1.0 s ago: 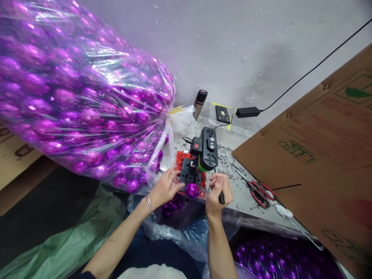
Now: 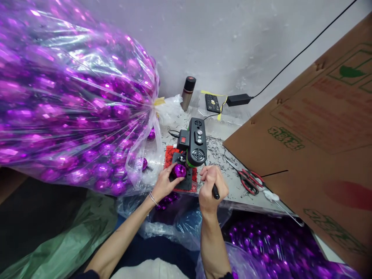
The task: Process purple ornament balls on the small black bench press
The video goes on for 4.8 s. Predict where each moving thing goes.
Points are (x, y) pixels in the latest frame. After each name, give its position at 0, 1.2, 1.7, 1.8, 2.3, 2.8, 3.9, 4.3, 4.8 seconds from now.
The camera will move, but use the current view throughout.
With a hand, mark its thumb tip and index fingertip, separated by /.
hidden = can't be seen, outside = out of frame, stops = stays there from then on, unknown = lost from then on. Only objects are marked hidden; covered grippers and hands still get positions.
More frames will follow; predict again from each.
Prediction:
purple ornament ball: (180, 171) (184, 192) hidden hidden hidden hidden hidden hidden hidden
purple ornament ball: (143, 164) (143, 164) (145, 163) (145, 163) (153, 161) (164, 176) (183, 171) stops
left hand: (182, 178)/(177, 164) (180, 190)/(186, 190) (152, 165)/(155, 161) (145, 167)/(147, 160) (157, 164)/(154, 152) (161, 176)/(165, 167) (185, 177)/(181, 164) (186, 179)/(184, 164) (187, 180)/(184, 164)
right hand: (211, 170)/(202, 182) (183, 199)/(194, 183) unknown

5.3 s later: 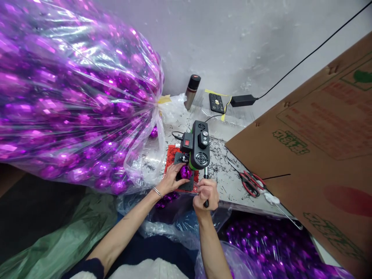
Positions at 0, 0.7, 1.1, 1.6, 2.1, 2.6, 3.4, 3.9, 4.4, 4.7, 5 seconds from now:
purple ornament ball: (186, 172) (186, 172) (185, 172) (185, 172) (178, 205) hidden hidden hidden hidden hidden hidden
purple ornament ball: (153, 133) (153, 133) (153, 133) (153, 133) (153, 133) (154, 141) (155, 159) (171, 169) (181, 169) (184, 170) (184, 171)
black press lever handle: (206, 196) (205, 196) (205, 196) (208, 198) (210, 197) (210, 196) (212, 195) (219, 193) (218, 195) stops
left hand: (190, 180)/(187, 164) (189, 180)/(187, 164) (189, 180)/(186, 164) (187, 179)/(185, 164) (175, 202)/(179, 189) (158, 135)/(156, 125) (150, 148)/(159, 153) (171, 167)/(170, 159) (184, 174)/(177, 162) (187, 177)/(182, 163) (187, 178)/(182, 163)
right hand: (206, 189)/(196, 192) (204, 192)/(195, 193) (205, 192)/(194, 193) (209, 186)/(198, 193) (209, 184)/(198, 191) (210, 185)/(199, 193) (210, 183)/(199, 189) (216, 177)/(204, 186) (214, 179)/(203, 187) stops

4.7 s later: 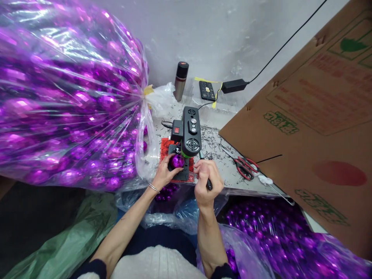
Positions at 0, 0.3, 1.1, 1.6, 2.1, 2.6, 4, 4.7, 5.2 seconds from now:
black press lever handle: (208, 181) (207, 182) (204, 182) (198, 184) (198, 184) (198, 184) (197, 184) (197, 184) (203, 184)
right hand: (203, 167)/(193, 175) (202, 168)/(193, 175) (200, 171)/(192, 177) (196, 177)/(187, 179) (196, 177)/(188, 180) (196, 178)/(188, 181) (197, 178)/(188, 181) (198, 179)/(188, 181) (201, 174)/(191, 180)

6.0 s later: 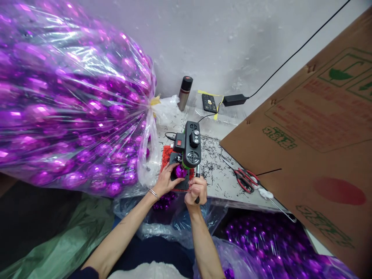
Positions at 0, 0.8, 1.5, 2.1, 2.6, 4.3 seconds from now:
purple ornament ball: (181, 171) (181, 171) (181, 171) (183, 172) (181, 171) (168, 190)
black press lever handle: (197, 193) (205, 193) (196, 193) (195, 192) (198, 193) (206, 181)
left hand: (182, 178)/(179, 164) (182, 178)/(179, 164) (182, 178)/(180, 164) (182, 179)/(179, 165) (182, 179)/(179, 164) (173, 197)/(165, 182)
right hand: (197, 189)/(188, 190) (201, 184)/(192, 190) (197, 190)/(188, 191) (195, 189)/(187, 192) (198, 188)/(189, 192) (196, 178)/(206, 168)

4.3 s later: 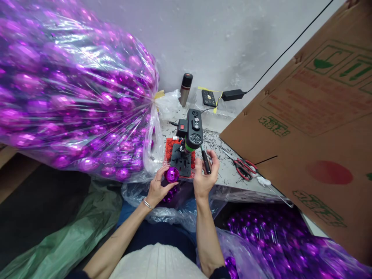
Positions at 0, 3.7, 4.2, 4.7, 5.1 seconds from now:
purple ornament ball: hidden hidden (208, 247) (154, 206) (129, 212)
left hand: (176, 182)/(169, 168) (154, 206)/(154, 205) (185, 233)/(186, 213) (155, 212)/(159, 197) (130, 209)/(136, 201)

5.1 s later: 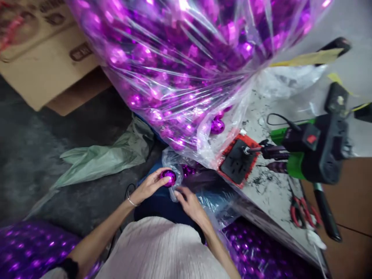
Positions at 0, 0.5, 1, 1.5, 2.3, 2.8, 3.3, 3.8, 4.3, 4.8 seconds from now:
purple ornament ball: hidden hidden hidden hidden hidden hidden hidden hidden (218, 121) (230, 151)
large clear bag of purple ornaments: (192, 62) (192, 62) (192, 62) outside outside outside hidden hidden hidden hidden
left hand: (172, 178)/(175, 170) (225, 154)/(224, 156) (174, 98)/(173, 98) (139, 100)/(108, 92) (150, 85)/(131, 80) (156, 79)/(144, 74) unknown
right hand: (176, 192)/(175, 187) (200, 192)/(193, 186) (214, 139)/(216, 127) (194, 136)/(204, 120) (195, 140)/(202, 123) unknown

